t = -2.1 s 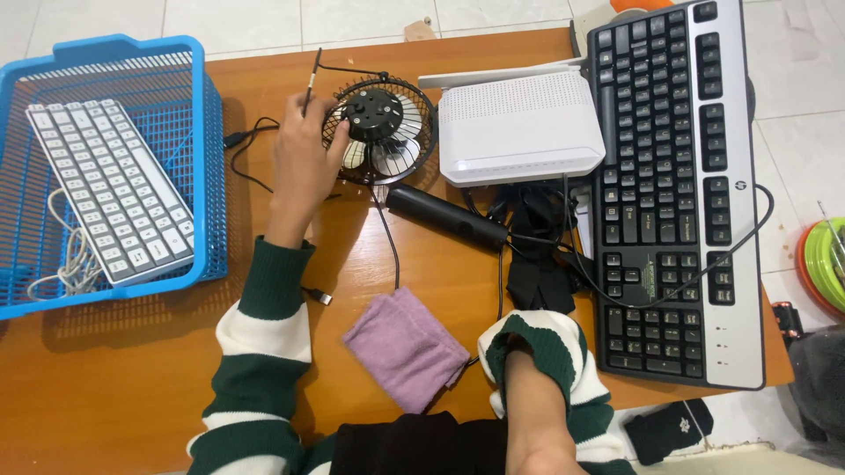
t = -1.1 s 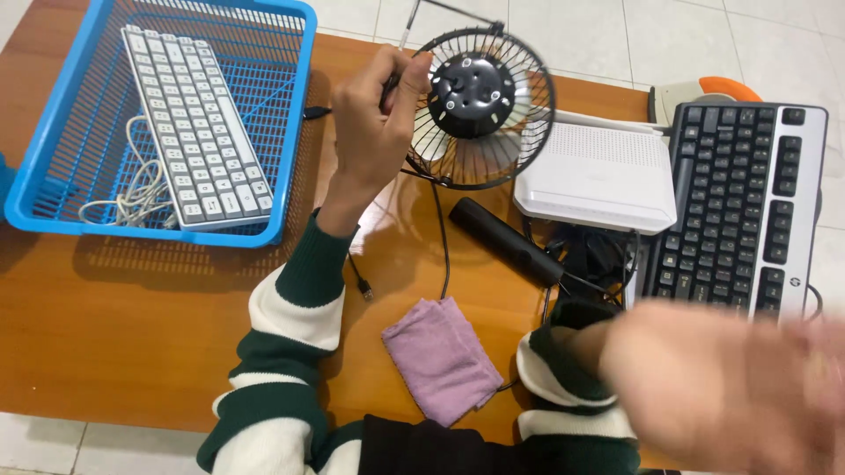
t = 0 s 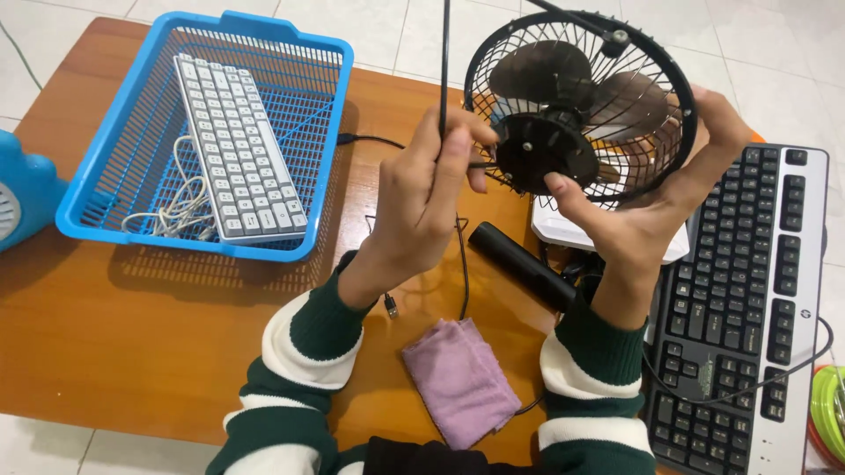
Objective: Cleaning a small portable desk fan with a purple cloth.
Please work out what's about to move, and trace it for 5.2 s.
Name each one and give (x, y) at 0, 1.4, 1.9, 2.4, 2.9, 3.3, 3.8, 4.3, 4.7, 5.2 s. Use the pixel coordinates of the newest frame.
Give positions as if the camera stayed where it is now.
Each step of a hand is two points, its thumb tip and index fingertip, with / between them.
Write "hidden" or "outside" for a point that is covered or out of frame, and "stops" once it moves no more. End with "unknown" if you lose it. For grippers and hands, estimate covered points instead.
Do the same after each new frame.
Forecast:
small black desk fan: (577, 111) (660, 101) (679, 89) (800, 130) (673, 124) (508, 112) (463, 171) (443, 161) (463, 154) (436, 170)
left hand: (464, 135)/(481, 132) (527, 188)/(534, 180) (586, 250)/(607, 258) (568, 222)/(589, 182) (484, 166)/(512, 147) (361, 60)/(373, 72) (391, 76)/(408, 91) (391, 121)/(397, 133) (388, 106)/(390, 118) (355, 160)/(366, 113)
right hand: (556, 178)/(692, 109) (568, 179)/(763, 99) (584, 184)/(789, 139) (724, 208)/(768, 143) (606, 166)/(692, 212) (490, 237)/(540, 171) (508, 175)/(532, 118) (476, 139)/(486, 125) (508, 133)/(513, 110) (501, 143)/(488, 131)

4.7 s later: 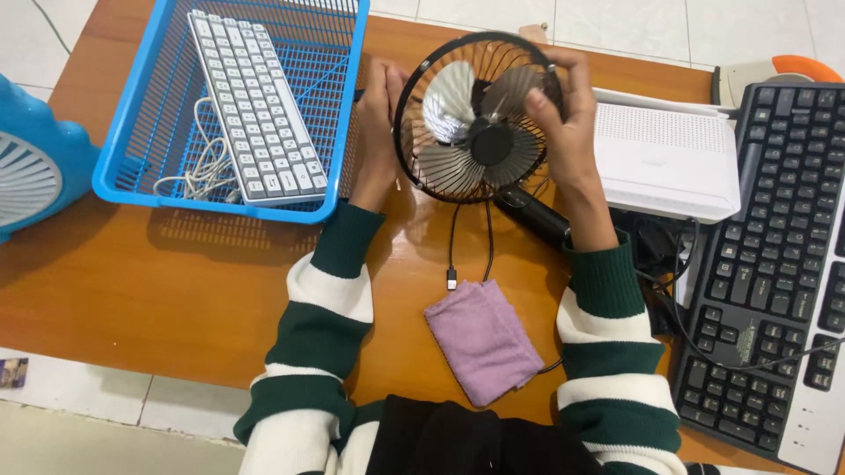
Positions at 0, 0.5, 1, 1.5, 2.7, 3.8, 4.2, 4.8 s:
small black desk fan: (478, 119) (447, 137) (481, 102) (622, 119) (418, 210) (459, 104) (449, 110) (444, 114)
left hand: (396, 69)/(398, 82) (357, 131)/(364, 78) (373, 119)/(349, 104) (464, 112)/(467, 67) (394, 69)/(452, 83) (392, 48)/(411, 56) (447, 81)/(408, 55) (437, 83)/(396, 35)
right hand: (526, 92)/(533, 65) (518, 104)/(505, 91) (553, 81)/(525, 78) (727, 115)/(679, 57) (511, 194)/(515, 134) (471, 153)/(503, 81) (470, 143)/(496, 100) (470, 216)/(478, 187)

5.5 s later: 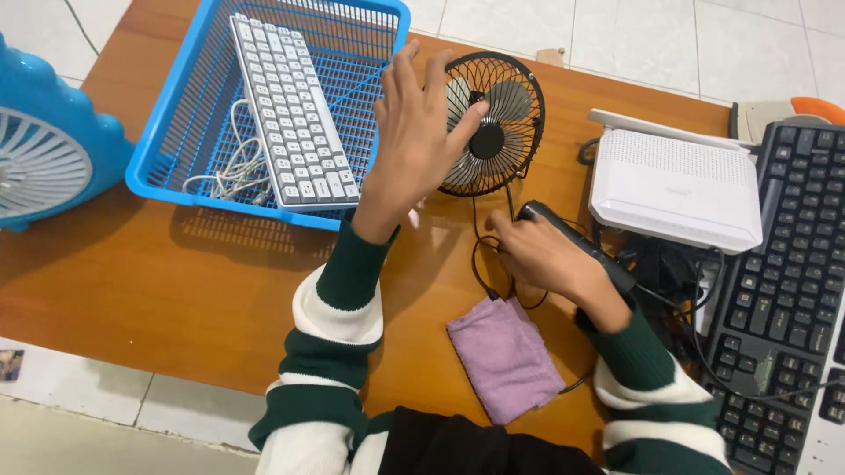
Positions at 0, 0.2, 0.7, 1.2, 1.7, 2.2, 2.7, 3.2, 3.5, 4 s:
small black desk fan: (479, 124) (481, 116) (481, 116) (482, 123) (488, 139) (427, 48) (317, 71) (102, 109) (161, 151) (427, 165)
black cylindrical device: (577, 245) (577, 245) (577, 245) (577, 245) (577, 245) (559, 273) (554, 281) stops
left hand: (481, 107)/(441, 55) (526, 126)/(504, 79) (462, 225)/(457, 213) (450, 182)/(414, 144) (478, 154)/(437, 121) (291, 49)/(329, 25) (146, 72)/(221, 20) outside/(46, 110) (94, 210)/(143, 119) (272, 166)/(292, 86)
right hand: (503, 258)/(499, 235) (541, 271)/(530, 226) (551, 281)/(547, 251) (518, 302)/(505, 265) (544, 287)/(529, 261) (622, 245)/(620, 218) (593, 247)/(591, 227) (570, 264)/(552, 262) (549, 253)/(528, 253) (556, 231)/(602, 233)

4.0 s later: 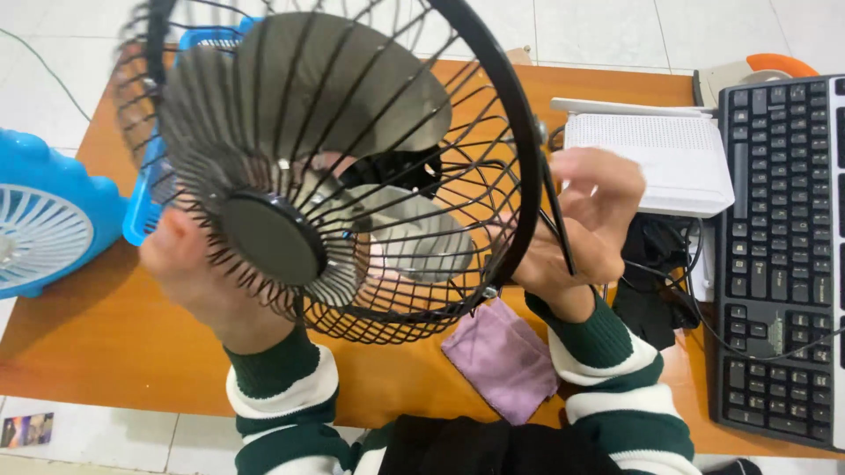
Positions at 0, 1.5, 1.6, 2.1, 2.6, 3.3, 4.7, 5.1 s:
small black desk fan: (337, 165) (482, 217) (475, 206) (385, 173) (261, 158) (434, 133) (419, 199) (428, 196)
purple cloth: (502, 360) (502, 360) (502, 360) (502, 360) (502, 360) (502, 360) (502, 360) (478, 352)
left hand: (203, 187)/(223, 113) (404, 265)/(376, 150) (391, 256)/(364, 143) (277, 228)/(271, 124) (152, 239)/(130, 144) (414, 162)/(362, 99) (403, 259)/(388, 199) (413, 262)/(409, 228)
right hand: (491, 213)/(532, 208) (535, 148)/(574, 130) (550, 136)/(592, 128) (690, 88)/(717, 87) (772, 92)/(781, 107) (736, 112)/(728, 99) (616, 206)/(633, 168) (451, 363)/(446, 305)

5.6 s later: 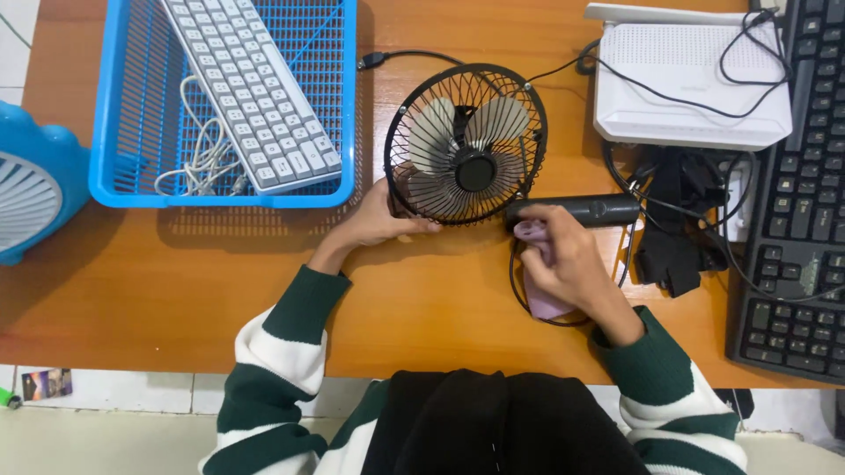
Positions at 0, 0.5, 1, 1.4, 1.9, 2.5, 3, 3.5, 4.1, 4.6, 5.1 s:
purple cloth: (541, 270) (540, 277) (542, 296) (540, 285) (586, 237) (548, 164) (545, 165) (553, 157) (555, 153) (578, 157) (549, 164)
right hand: (526, 247)/(525, 213) (525, 261)/(527, 195) (521, 276)/(519, 195) (521, 259)/(524, 195) (592, 197)/(608, 133) (546, 130)/(526, 58) (546, 132)/(519, 76) (540, 125)/(531, 96) (549, 122)/(532, 91) (575, 113)/(559, 97) (576, 118)/(564, 79)

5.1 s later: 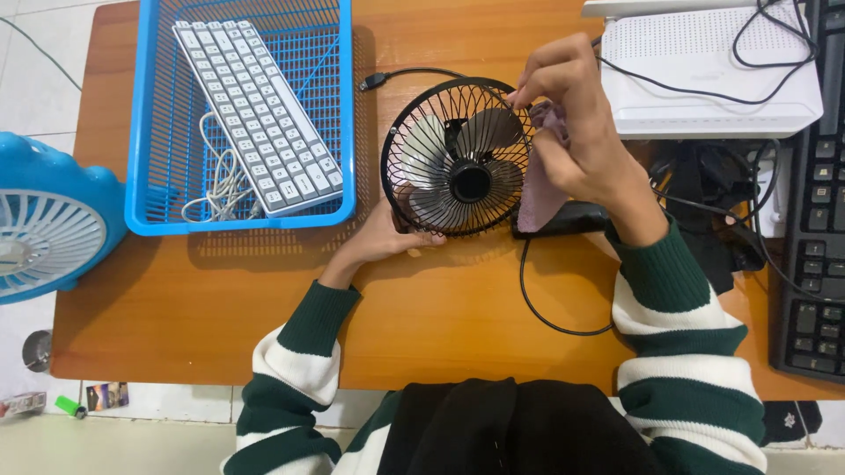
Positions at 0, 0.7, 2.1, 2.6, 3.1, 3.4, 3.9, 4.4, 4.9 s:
purple cloth: (544, 169) (540, 191) (775, 454) (486, 205) (473, 221) (479, 218) (581, 153) (453, 181) (453, 163)
left hand: (442, 242)/(435, 191) (442, 241)/(436, 193) (441, 240)/(439, 204) (442, 238)/(441, 198) (438, 239)/(439, 195) (440, 236)/(439, 197) (438, 236)/(439, 208) (437, 235)/(438, 184) (446, 226)/(445, 188)
right hand: (555, 123)/(533, 87) (539, 116)/(502, 98) (551, 167)/(601, 135) (487, 166)/(530, 109) (452, 258)/(435, 184) (480, 232)/(464, 181) (592, 188)/(628, 170) (445, 285)/(436, 176) (425, 251)/(424, 166)

